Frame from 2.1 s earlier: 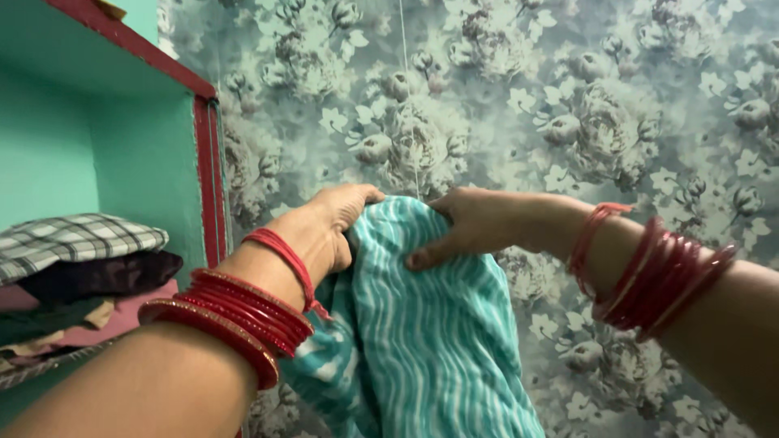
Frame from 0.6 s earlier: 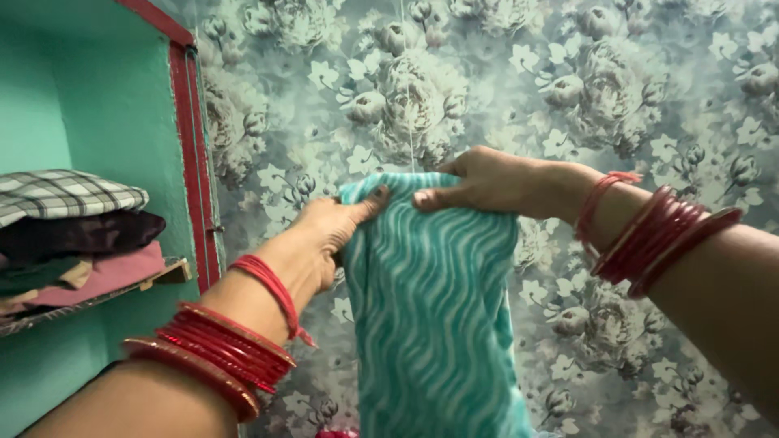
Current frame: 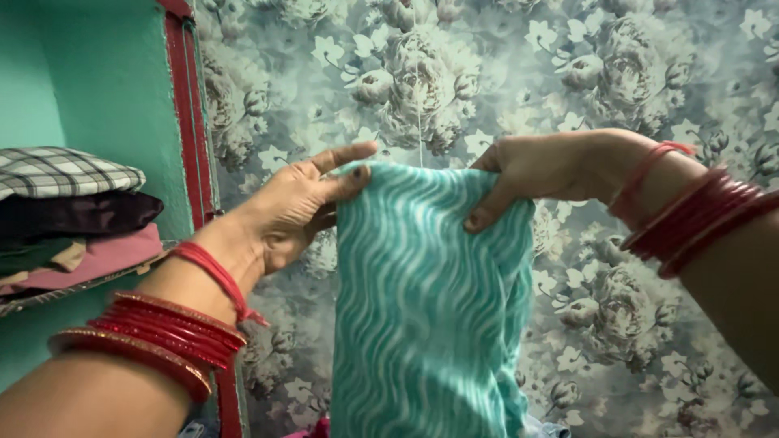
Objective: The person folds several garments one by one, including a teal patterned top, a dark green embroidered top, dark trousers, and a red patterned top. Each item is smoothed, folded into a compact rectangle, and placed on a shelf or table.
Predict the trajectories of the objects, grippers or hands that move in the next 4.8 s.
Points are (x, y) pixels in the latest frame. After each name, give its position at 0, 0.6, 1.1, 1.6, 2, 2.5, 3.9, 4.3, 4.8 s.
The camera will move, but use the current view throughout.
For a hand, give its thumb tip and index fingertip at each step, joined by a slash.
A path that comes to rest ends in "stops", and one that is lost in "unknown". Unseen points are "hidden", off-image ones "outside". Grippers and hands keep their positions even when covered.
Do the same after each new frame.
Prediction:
teal wavy-striped top: (428, 298) (433, 323) (432, 370) outside outside outside outside outside outside
left hand: (363, 172)/(373, 152) (382, 224)/(376, 212) (391, 409)/(400, 378) (388, 424)/(379, 413) outside/(396, 412) outside outside outside outside/(408, 431)
right hand: (466, 228)/(463, 206) (440, 233)/(438, 203) (481, 366)/(464, 351) (453, 408)/(446, 379) outside/(417, 410) outside outside/(433, 426) outside outside

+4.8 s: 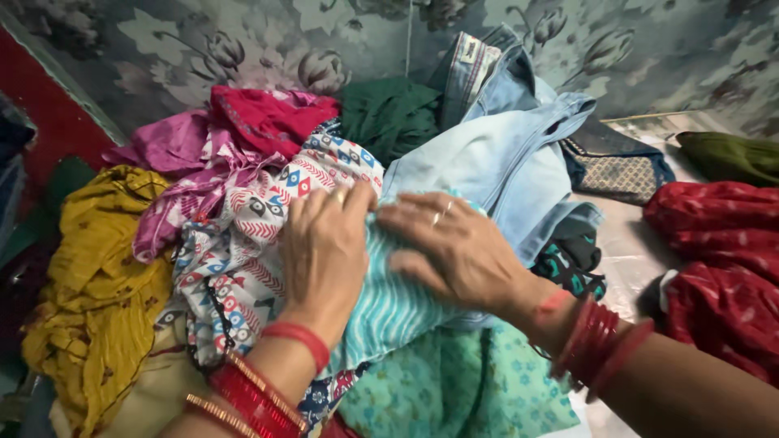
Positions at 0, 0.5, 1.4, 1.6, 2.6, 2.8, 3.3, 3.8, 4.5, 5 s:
teal wavy-striped top: (387, 292) (388, 254) hidden hidden hidden hidden hidden hidden hidden hidden
left hand: (357, 219)/(365, 204) (414, 342)/(376, 229) unknown
right hand: (395, 268)/(384, 216) (460, 275)/(394, 226) unknown

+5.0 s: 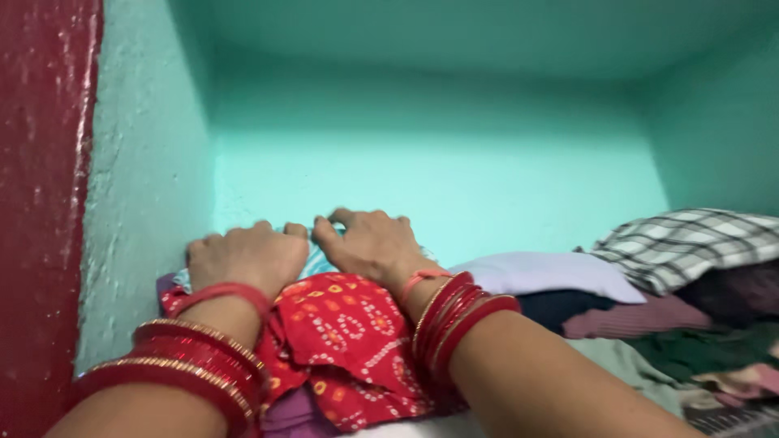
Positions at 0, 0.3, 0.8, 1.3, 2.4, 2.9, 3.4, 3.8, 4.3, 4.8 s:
teal wavy-striped top: (313, 259) (363, 243) (363, 243) (363, 243) (363, 243) (363, 243) (363, 243) (363, 243) hidden hidden
left hand: (284, 228)/(265, 246) (335, 180)/(325, 172) (723, 251)/(703, 251) outside unknown
right hand: (325, 227)/(335, 227) (398, 193)/(408, 188) outside outside outside unknown

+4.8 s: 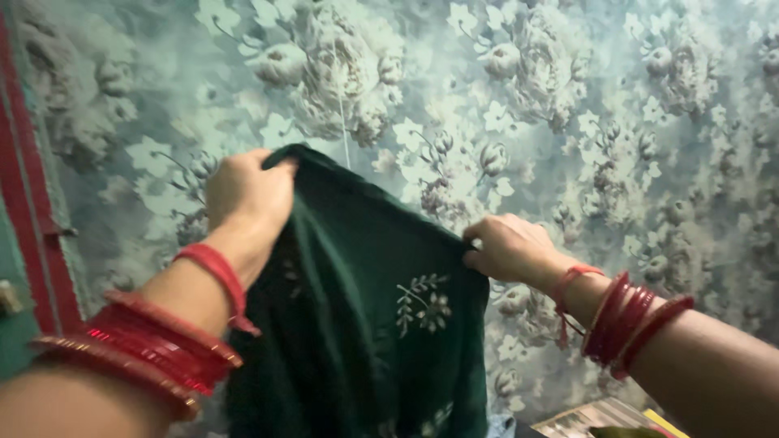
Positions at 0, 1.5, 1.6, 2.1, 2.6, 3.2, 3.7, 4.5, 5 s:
dark green embroidered top: (365, 304) (407, 314) (424, 345) (347, 279) (304, 292) (308, 313) (335, 342) (239, 332) (258, 312)
left hand: (297, 155)/(282, 161) (368, 177)/(391, 228) (364, 166)/(395, 219) (227, 58)/(334, 110) (201, 33)/(293, 77) (247, 75)/(274, 99) (173, 227)/(166, 240) outside outside
right hand: (469, 257)/(466, 241) (339, 124)/(346, 114) (322, 184)/(322, 184) (389, 226)/(388, 251) (357, 268)/(353, 303) (330, 247)/(319, 266) (425, 140)/(428, 168) (411, 209)/(412, 199) (419, 130)/(407, 132)

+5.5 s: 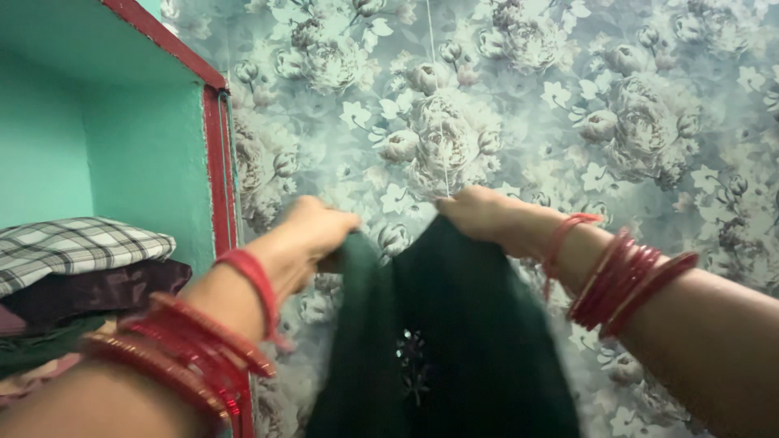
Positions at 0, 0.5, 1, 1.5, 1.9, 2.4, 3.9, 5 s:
dark green embroidered top: (438, 341) (433, 284) (384, 286) (389, 297) (405, 287) (402, 214) (372, 299) (35, 93)
left hand: (359, 217)/(352, 224) (427, 216)/(383, 204) (350, 192)/(346, 161) (362, 206)/(377, 202) (412, 152)/(402, 155) (409, 245)/(393, 225) (332, 146)/(355, 194) outside
right hand: (436, 200)/(441, 227) (414, 181)/(408, 164) (451, 199)/(455, 179) (419, 200)/(400, 205) (380, 204)/(365, 186) (405, 86)/(388, 48) (336, 182)/(331, 203) (170, 152)/(128, 74)

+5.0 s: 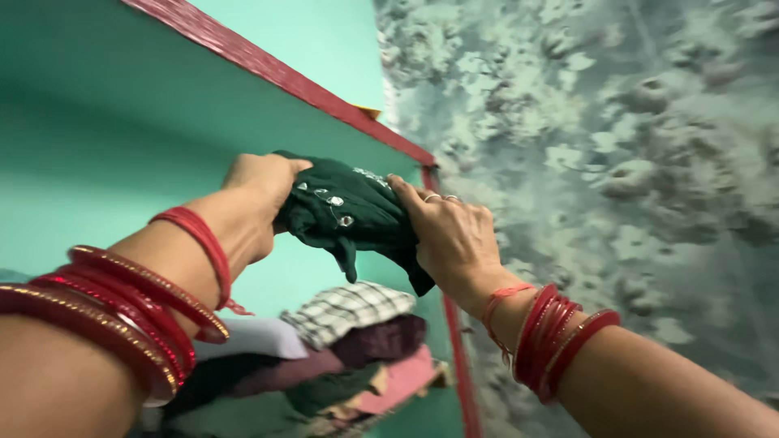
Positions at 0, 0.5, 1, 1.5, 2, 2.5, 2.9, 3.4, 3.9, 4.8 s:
dark green embroidered top: (347, 213) (122, 207) outside outside outside outside outside outside hidden hidden
left hand: (302, 165)/(315, 169) (77, 181)/(67, 171) outside outside outside outside outside (54, 240)/(42, 214) (404, 266)/(400, 254) outside
right hand: (428, 232)/(393, 178) (196, 214)/(157, 173) outside outside outside outside outside (69, 241)/(93, 220) (455, 252)/(459, 225) outside

